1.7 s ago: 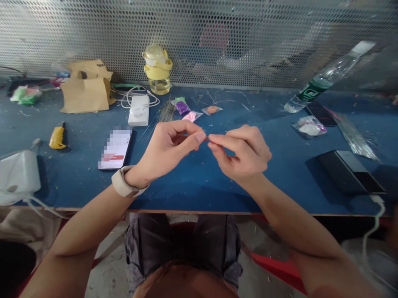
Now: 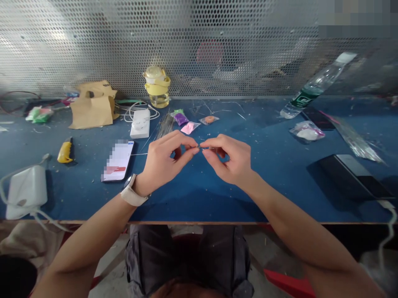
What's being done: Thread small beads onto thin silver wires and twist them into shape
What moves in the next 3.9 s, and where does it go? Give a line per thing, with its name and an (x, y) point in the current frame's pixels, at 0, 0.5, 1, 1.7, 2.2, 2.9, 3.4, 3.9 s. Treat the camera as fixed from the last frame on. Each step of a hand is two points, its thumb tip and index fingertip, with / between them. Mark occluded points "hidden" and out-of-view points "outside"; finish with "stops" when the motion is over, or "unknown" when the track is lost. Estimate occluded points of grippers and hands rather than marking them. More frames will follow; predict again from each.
left hand: (197, 147)/(195, 150) (201, 151)/(197, 152) (199, 153)/(200, 154) (189, 147)/(194, 153) (198, 147)/(196, 149) (195, 150)/(196, 151) (196, 148)/(198, 152) (192, 148)/(196, 152)

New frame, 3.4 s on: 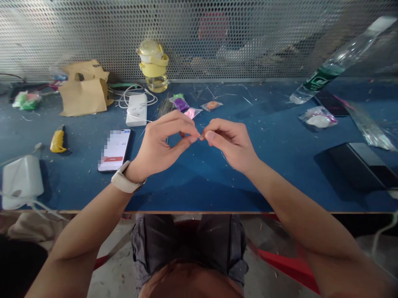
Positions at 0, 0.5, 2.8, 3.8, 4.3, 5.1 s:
left hand: (198, 135)/(200, 140) (194, 135)/(197, 140) (196, 134)/(198, 135) (96, 134)/(106, 135) unknown
right hand: (201, 134)/(202, 143) (198, 134)/(200, 144) (206, 134)/(204, 115) (201, 131)/(199, 136) stops

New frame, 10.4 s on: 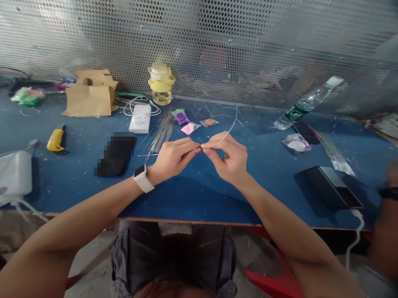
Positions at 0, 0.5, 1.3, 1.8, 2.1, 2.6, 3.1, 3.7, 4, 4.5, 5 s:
thin silver wire with small beads: (201, 147) (200, 147) (203, 150) (201, 147) (201, 149) (201, 152) (201, 146) (201, 148) (200, 149) (194, 142) (200, 137)
left hand: (199, 148)/(198, 153) (200, 146)/(199, 148) (199, 150)/(198, 156) (199, 149)/(198, 150) (199, 150)/(198, 151) (201, 155)/(200, 156) (198, 147)/(198, 148) (199, 150)/(200, 151) (201, 150)/(199, 151) (192, 139)/(191, 142) (196, 140)/(198, 141)
right hand: (204, 148)/(199, 147) (202, 152)/(196, 151) (204, 155)/(198, 154) (199, 152)/(196, 148) (199, 149)/(198, 151) (198, 150)/(203, 158) (201, 149)/(202, 140) (200, 150)/(198, 147) (199, 150)/(199, 153) (190, 158)/(193, 150) (199, 145)/(197, 145)

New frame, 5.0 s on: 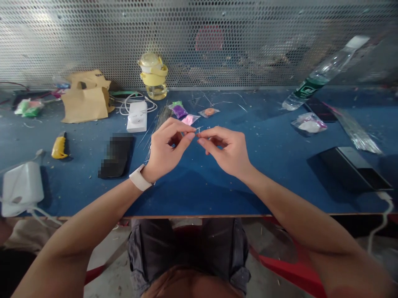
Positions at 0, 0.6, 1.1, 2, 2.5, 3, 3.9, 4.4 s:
thin silver wire with small beads: (198, 130) (198, 132) (194, 127) (204, 137) (204, 135) (203, 136) (204, 137) (208, 151)
left hand: (193, 134)/(196, 134) (189, 133)/(199, 130) (189, 130)/(194, 128) (198, 141)/(205, 136) (203, 145)/(199, 133) (194, 140)/(199, 130) (195, 139)/(200, 141) (200, 149)/(204, 151)
right hand: (197, 138)/(195, 138) (197, 148)/(190, 138) (195, 140)/(196, 136) (207, 138)/(205, 139) (207, 135)/(207, 142) (206, 136)/(205, 144) (205, 144)/(201, 138) (189, 158)/(192, 154)

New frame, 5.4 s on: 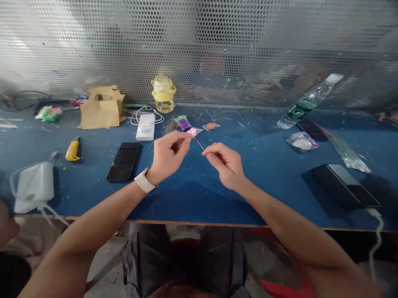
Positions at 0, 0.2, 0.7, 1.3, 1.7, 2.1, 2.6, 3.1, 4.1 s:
thin silver wire with small beads: (195, 138) (196, 137) (205, 150) (197, 140) (198, 138) (197, 135) (194, 130) (202, 135) (178, 118)
left hand: (189, 139)/(194, 140) (189, 138)/(193, 139) (198, 154)/(199, 156) (190, 140)/(195, 141) (192, 143)/(197, 143) (187, 137)/(192, 139) (190, 132)/(190, 141) (198, 138)/(195, 148) (170, 118)/(173, 132)
right hand: (206, 154)/(200, 158) (211, 150)/(205, 153) (221, 143)/(212, 142) (205, 159)/(201, 162) (219, 137)/(212, 141) (217, 134)/(213, 139) (212, 137)/(211, 144) (222, 131)/(223, 136) (203, 149)/(198, 163)

